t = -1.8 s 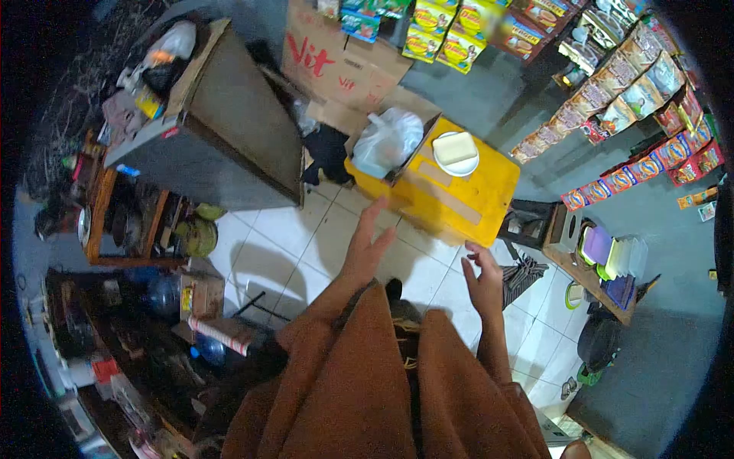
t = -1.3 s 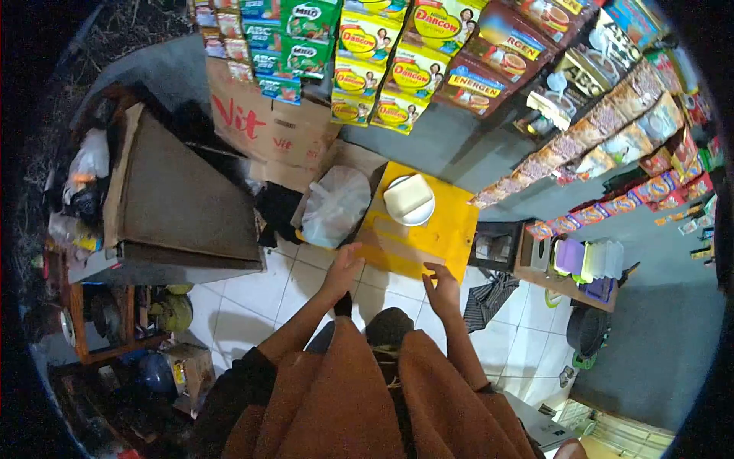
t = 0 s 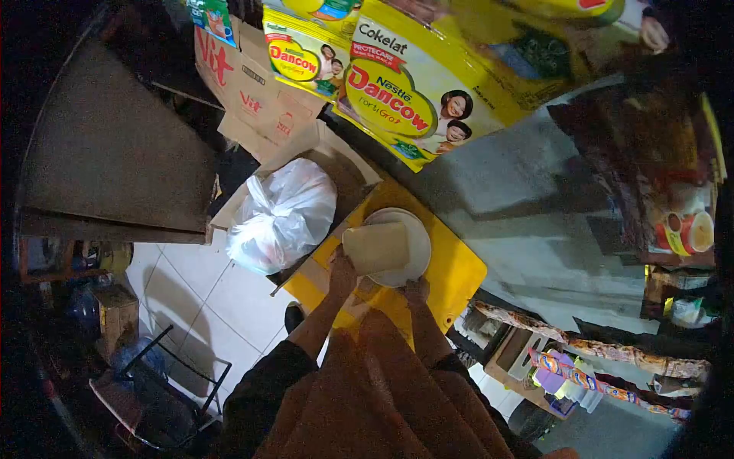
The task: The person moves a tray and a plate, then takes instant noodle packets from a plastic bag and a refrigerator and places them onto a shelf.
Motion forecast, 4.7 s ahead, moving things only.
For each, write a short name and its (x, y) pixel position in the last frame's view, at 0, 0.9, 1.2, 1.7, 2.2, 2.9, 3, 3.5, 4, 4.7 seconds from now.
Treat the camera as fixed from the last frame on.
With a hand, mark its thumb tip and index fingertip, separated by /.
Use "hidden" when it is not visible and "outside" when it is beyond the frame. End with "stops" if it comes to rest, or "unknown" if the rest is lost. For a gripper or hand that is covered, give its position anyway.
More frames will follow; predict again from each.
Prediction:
cream rectangular tray: (376, 248) (141, 391) (119, 422) outside hidden hidden hidden hidden hidden hidden
large white plate: (404, 249) (281, 340) (183, 372) (116, 416) (110, 453) hidden hidden hidden hidden hidden
left hand: (351, 257)/(346, 243) (164, 411)/(146, 394) (146, 437)/(133, 426) outside outside outside outside unknown
right hand: (402, 279)/(412, 273) (338, 377)/(329, 350) (232, 402)/(228, 377) (132, 430)/(130, 420) unknown

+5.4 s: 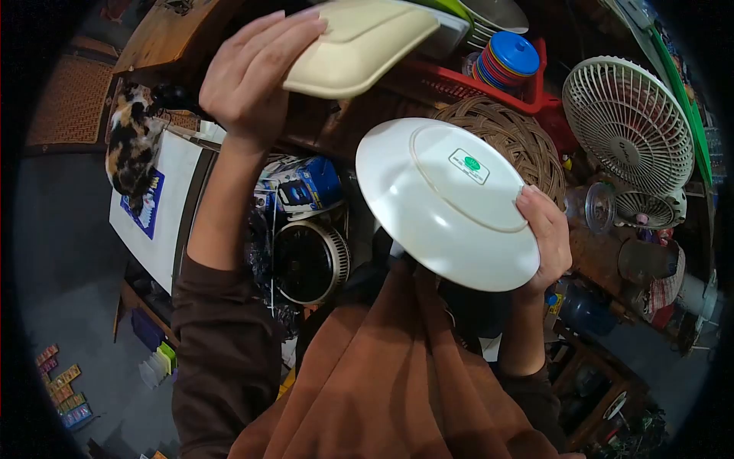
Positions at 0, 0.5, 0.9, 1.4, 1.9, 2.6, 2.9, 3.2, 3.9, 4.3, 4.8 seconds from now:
cream rectangular tray: (357, 46) (353, 49) (326, 58) (290, 66) (357, 19) hidden hidden hidden (492, 97) hidden hidden
large white plate: (447, 203) (454, 203) (451, 120) (450, 37) (483, 36) (439, 42) hidden hidden hidden hidden hidden
left hand: (302, 36)/(314, 20) (281, 46)/(294, 26) (265, 60)/(278, 40) (231, 81)/(246, 55) (320, 8)/outside (358, 22)/outside (378, 32)/outside (384, 48)/outside (475, 254)/(439, 197) (489, 430)/(521, 416) outside
right hand: (509, 220)/(521, 197) (514, 218)/(525, 196) (517, 142)/(522, 116) (519, 84)/(512, 60) (538, 68)/(534, 45) (477, 40)/(472, 28) (440, 20)/outside (415, 51)/outside (496, 308)/(516, 289) (472, 433)/(486, 432) outside

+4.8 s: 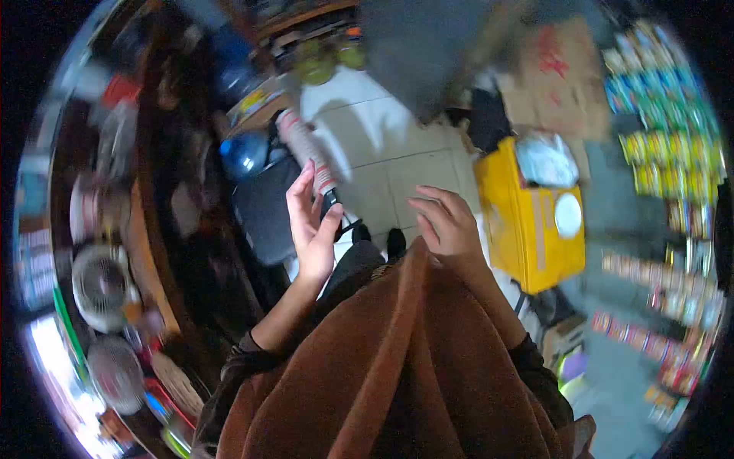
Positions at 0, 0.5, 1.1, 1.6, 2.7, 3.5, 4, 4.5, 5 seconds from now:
white round plate: (568, 215) (568, 215) (568, 215) (561, 217) (586, 176) (419, 205) (295, 277) (273, 339) (242, 425)
white round plate: hidden hidden hidden hidden (600, 217) (503, 150) (335, 160) (249, 228) (205, 348)
left hand: (339, 207)/(309, 168) (531, 210)/(538, 177) (581, 243)/(587, 232) (548, 209)/(543, 207) (558, 176)/(552, 170) (401, 245)/(390, 230) (319, 302)/(311, 294) (303, 348)/(300, 340) (271, 426)/(266, 425)
right hand: (424, 216)/(415, 201) (536, 267)/(544, 255) (587, 271)/(589, 265) (557, 238)/(551, 238) (598, 240)/(596, 234) (527, 181)/(516, 166) (383, 171)/(368, 155) (282, 216)/(272, 207) (213, 339)/(210, 329)

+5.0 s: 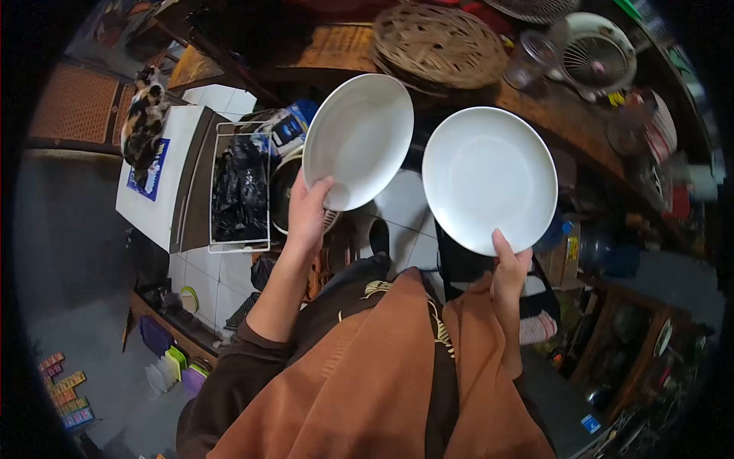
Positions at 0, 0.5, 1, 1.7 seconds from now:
white round plate: (358, 141) (300, 25) outside hidden
white round plate: (490, 180) (390, 102) (366, 53) (377, 28)
left hand: (328, 179)/(326, 157) (264, 63)/(275, 43) outside outside
right hand: (500, 229)/(503, 215) (445, 103)/(441, 86) (413, 43)/(406, 21) (421, 22)/(418, 4)

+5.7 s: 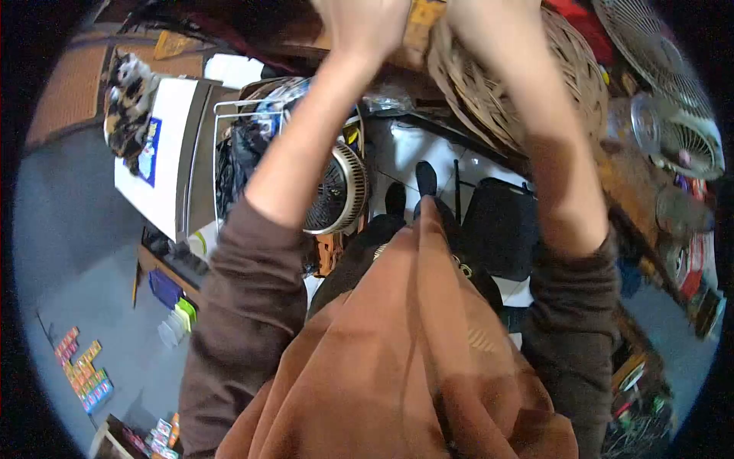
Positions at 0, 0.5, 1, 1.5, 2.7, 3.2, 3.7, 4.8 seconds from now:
left hand: outside (461, 282)/(483, 249) (447, 402)/(474, 397) (377, 435)/(396, 438) (371, 407)/(376, 410) (393, 412)/(394, 414) (377, 419)/(374, 423) (370, 399)/(374, 396)
right hand: outside (493, 286)/(507, 271) (432, 413)/(443, 412) (351, 436)/(357, 439) (359, 411)/(362, 411) (357, 414)/(359, 413) (355, 421)/(354, 419) (364, 398)/(366, 399)

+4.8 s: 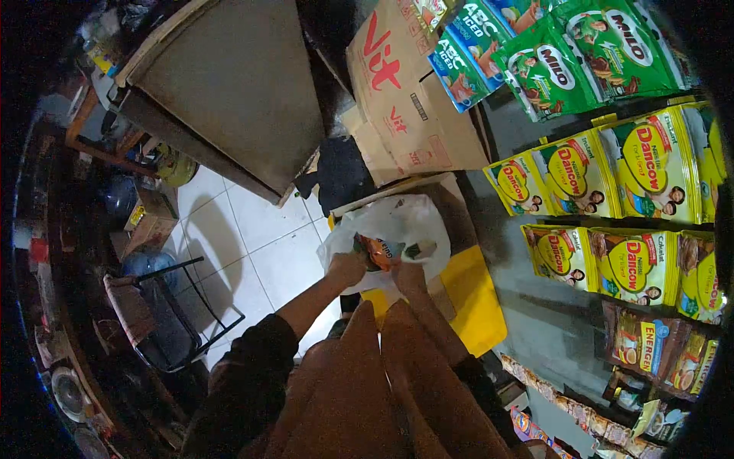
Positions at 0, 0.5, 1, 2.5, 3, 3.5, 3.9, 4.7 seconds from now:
orange noodle packet: (373, 251) (384, 251) (396, 244) (415, 312) (414, 315) (414, 315) (414, 315) hidden
bunch of instant noodle packets: hidden hidden hidden (406, 255) (406, 255) (399, 223) (405, 231) hidden
left hand: (365, 270)/(363, 261) (376, 240)/(371, 239) (377, 243)/(371, 235) (407, 315)/(411, 310) (381, 215)/(378, 208) (385, 242)/(391, 233) (380, 245)/(380, 243) (352, 397)/(445, 368)
right hand: (388, 265)/(397, 248) (389, 305)/(397, 299) (414, 250)/(421, 246) (422, 319)/(423, 318) (414, 244)/(417, 236) (402, 232)/(406, 224) (395, 233)/(406, 217) (551, 458)/(565, 453)

